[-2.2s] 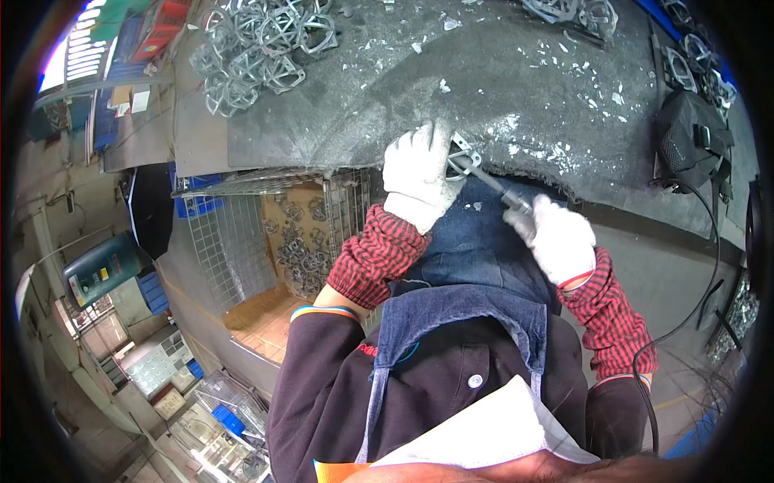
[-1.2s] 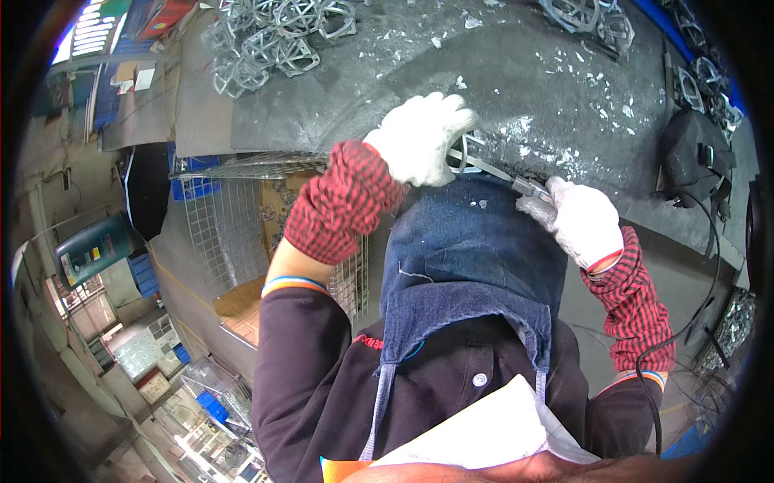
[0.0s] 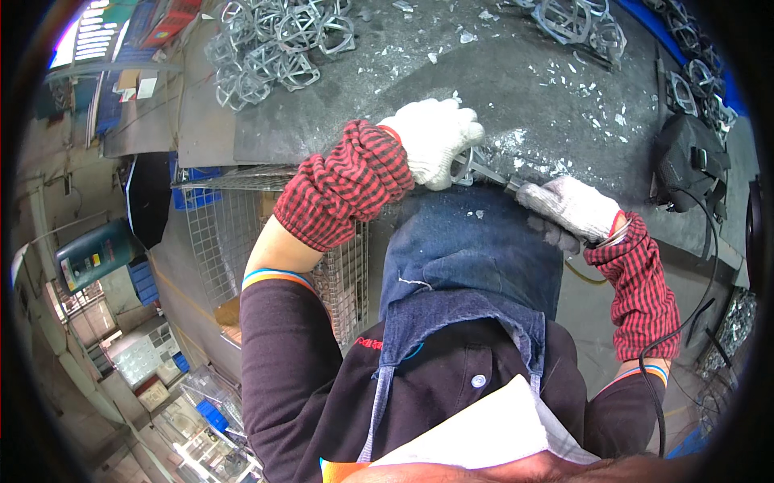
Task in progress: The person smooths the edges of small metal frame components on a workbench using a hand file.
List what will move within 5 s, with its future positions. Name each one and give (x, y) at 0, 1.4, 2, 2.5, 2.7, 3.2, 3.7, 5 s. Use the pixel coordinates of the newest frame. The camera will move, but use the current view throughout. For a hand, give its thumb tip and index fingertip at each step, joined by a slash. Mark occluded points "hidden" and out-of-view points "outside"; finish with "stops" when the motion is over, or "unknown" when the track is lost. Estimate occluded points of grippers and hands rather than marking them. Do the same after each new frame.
metal hand file: (508, 182) (511, 184) (507, 206) (510, 200) (511, 200) (501, 205) (502, 203) (511, 191)
small cross-ribbed metal frame: (463, 163) (459, 169) (444, 148) (454, 156) (464, 154) (459, 158) (459, 160) (443, 180)
left hand: (448, 168)/(474, 139) (444, 175)/(463, 148) (448, 181)/(444, 112) (452, 174)/(467, 124) (457, 168)/(473, 124) (457, 170)/(446, 119) (455, 177)/(455, 121) (426, 169)/(452, 148)
right hand: (519, 190)/(537, 225) (520, 202)/(552, 198) (524, 241)/(551, 235) (521, 232)/(548, 233) (519, 219)/(522, 248) (503, 240)/(535, 238) (511, 232)/(545, 229) (514, 230)/(540, 223)

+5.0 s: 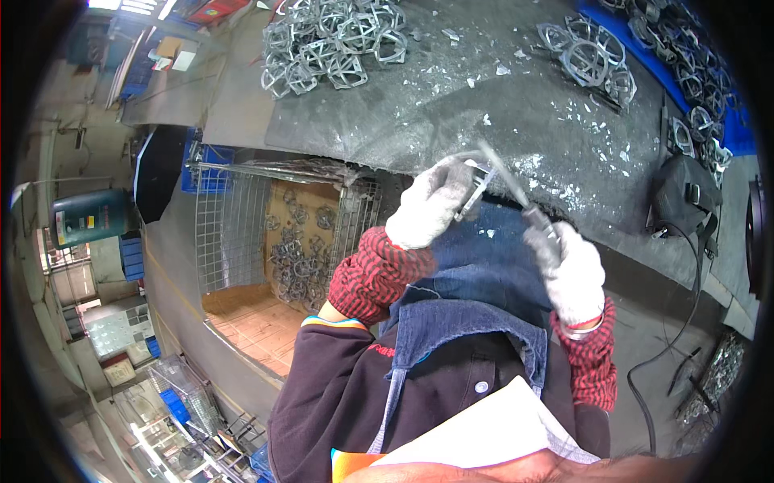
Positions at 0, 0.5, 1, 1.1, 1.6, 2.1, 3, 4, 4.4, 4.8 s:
metal hand file: (526, 205) (500, 212) (489, 223) (492, 219) (520, 178) (579, 172) (607, 189) (538, 200) (528, 194) (538, 199)
small cross-ribbed metal frame: (470, 185) (440, 180) (454, 176) (457, 177) (466, 178) (320, 0) hidden hidden hidden hidden
small cross-ribbed metal frame: hidden hidden hidden hidden hidden hidden (567, 89) (541, 111) stops
left hand: (459, 170)/(480, 159) (447, 163)/(470, 181) (457, 162)/(470, 179) (457, 163)/(474, 180) (476, 170)/(485, 179) (345, 5)/(342, 3) (576, 57)/(568, 57) (503, 188)/(475, 163) (497, 188)/(480, 160) (494, 189)/(478, 147)
right hand: (526, 239)/(548, 238) (507, 248)/(519, 239) (493, 263)/(519, 246) (499, 256)/(525, 239) (528, 220)/(546, 218) (579, 189)/(570, 204) (621, 196)/(586, 208) (538, 229)/(548, 236) (528, 223)/(553, 228) (538, 227)/(561, 229)

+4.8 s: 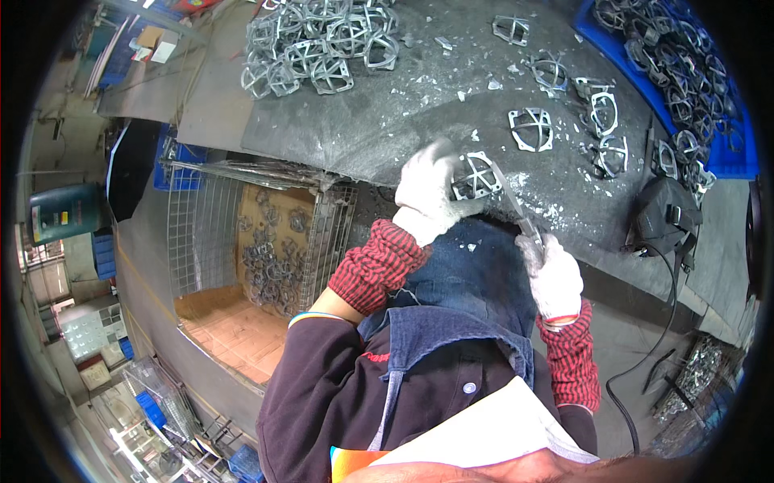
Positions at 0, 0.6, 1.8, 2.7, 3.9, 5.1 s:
metal hand file: (521, 216) (514, 229) (577, 219) (521, 229) (511, 244) (503, 249)
small cross-ribbed metal frame: (475, 178) (479, 181) (529, 128) (485, 178) (476, 192) (477, 193)
left hand: (478, 205)/(464, 162) (472, 208)/(478, 165) (546, 161)/(550, 147) (480, 209)/(486, 170) (469, 217)/(469, 164) (474, 215)/(469, 161)
right hand: (520, 244)/(542, 245) (516, 253)/(538, 259) (585, 225)/(590, 222) (529, 244)/(526, 264) (512, 274)/(535, 273) (501, 274)/(522, 277)

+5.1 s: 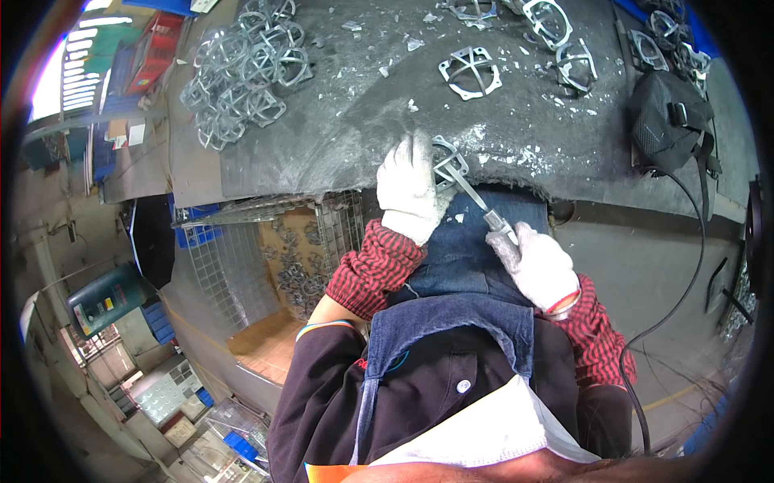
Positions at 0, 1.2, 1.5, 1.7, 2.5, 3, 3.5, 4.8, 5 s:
metal hand file: (487, 213) (495, 201) (484, 220) (478, 226) (495, 196) (481, 216) (507, 167) (474, 204) (456, 204)
small cross-ribbed metal frame: (444, 162) (434, 171) (435, 169) (439, 166) (432, 172) (441, 171) (444, 160) (416, 150) (426, 155)
left hand: (452, 185)/(420, 133) (433, 188)/(439, 136) (435, 184)/(433, 137) (433, 180)/(431, 136) (421, 180)/(434, 139) (438, 184)/(431, 142) (425, 152)/(442, 138) (416, 186)/(405, 115) (434, 187)/(404, 130)
right hand: (492, 241)/(520, 237) (505, 224)/(537, 219) (487, 237)/(517, 238) (486, 246)/(488, 276) (502, 209)/(532, 226) (484, 248)/(519, 248) (514, 189)/(552, 180) (485, 219)/(492, 239) (463, 208)/(467, 247)

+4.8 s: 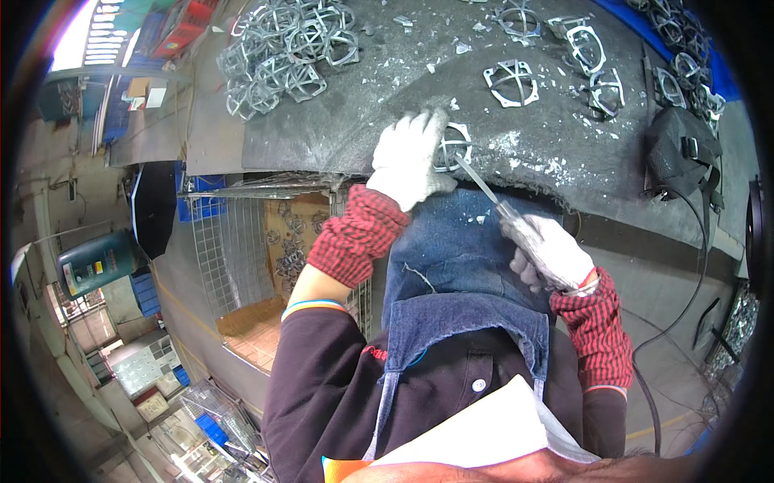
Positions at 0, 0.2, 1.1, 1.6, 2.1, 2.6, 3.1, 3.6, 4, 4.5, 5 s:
metal hand file: (499, 205) (485, 201) (507, 212) (499, 225) (519, 193) (529, 191) (520, 209) (514, 225) (505, 232) (513, 213) (496, 219)
small cross-ribbed metal frame: (450, 147) (458, 154) (459, 167) (463, 169) (465, 172) (474, 172) (462, 179) (463, 185) (463, 170) (461, 163) (457, 158)
left hand: (444, 182)/(445, 112) (459, 186)/(441, 126) (443, 182)/(450, 135) (446, 177)/(447, 138) (448, 159)/(467, 143) (448, 159)/(459, 153) (456, 166)/(462, 153) (450, 186)/(456, 160) (448, 167)/(460, 134) (464, 196)/(455, 132) (466, 186)/(444, 129)
right hand: (510, 220)/(512, 242) (495, 205)/(489, 245) (510, 232)/(537, 241) (500, 245)/(529, 251) (527, 214)/(559, 216) (544, 212)/(575, 205) (527, 229)/(558, 230) (512, 246)/(531, 264) (512, 251)/(522, 267) (520, 231)/(525, 249) (505, 233)/(506, 263)

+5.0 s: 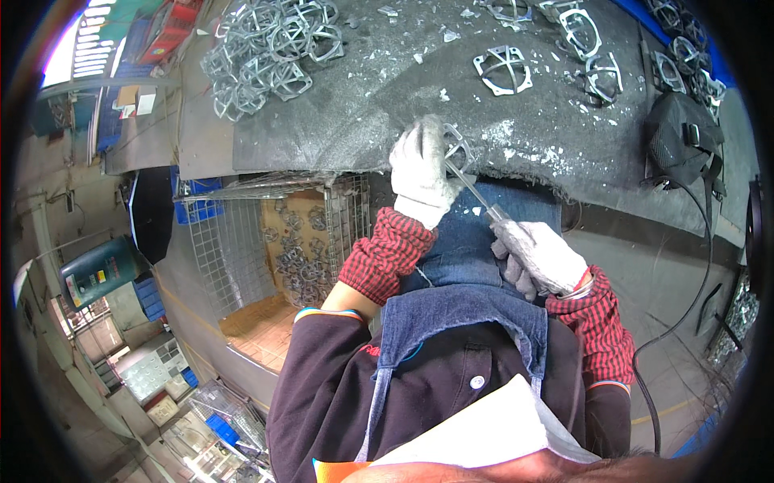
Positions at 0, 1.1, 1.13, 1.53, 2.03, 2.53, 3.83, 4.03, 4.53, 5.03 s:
metal hand file: (492, 211) (493, 210) (492, 210) (496, 204) (505, 197) (528, 156) (517, 178) (518, 182) (485, 227) (511, 205)
small cross-ribbed metal frame: (450, 150) (452, 155) (452, 155) (449, 169) (448, 172) (462, 162) (455, 170) (454, 172) (452, 175) (448, 149)
left hand: (460, 178)/(434, 121) (453, 170)/(443, 123) (452, 170)/(444, 125) (451, 179)/(448, 134) (444, 179)/(451, 135) (447, 151)/(460, 133) (457, 153)/(464, 141) (452, 159)/(461, 145) (447, 187)/(453, 143) (449, 191)/(432, 108)
right hand: (502, 226)/(504, 256) (496, 233)/(526, 236) (494, 234)/(524, 237) (512, 224)/(543, 221) (512, 213)/(538, 235) (530, 178)/(568, 167) (519, 200)/(558, 191) (519, 205)/(559, 199) (488, 248)/(516, 255) (518, 229)/(524, 241)

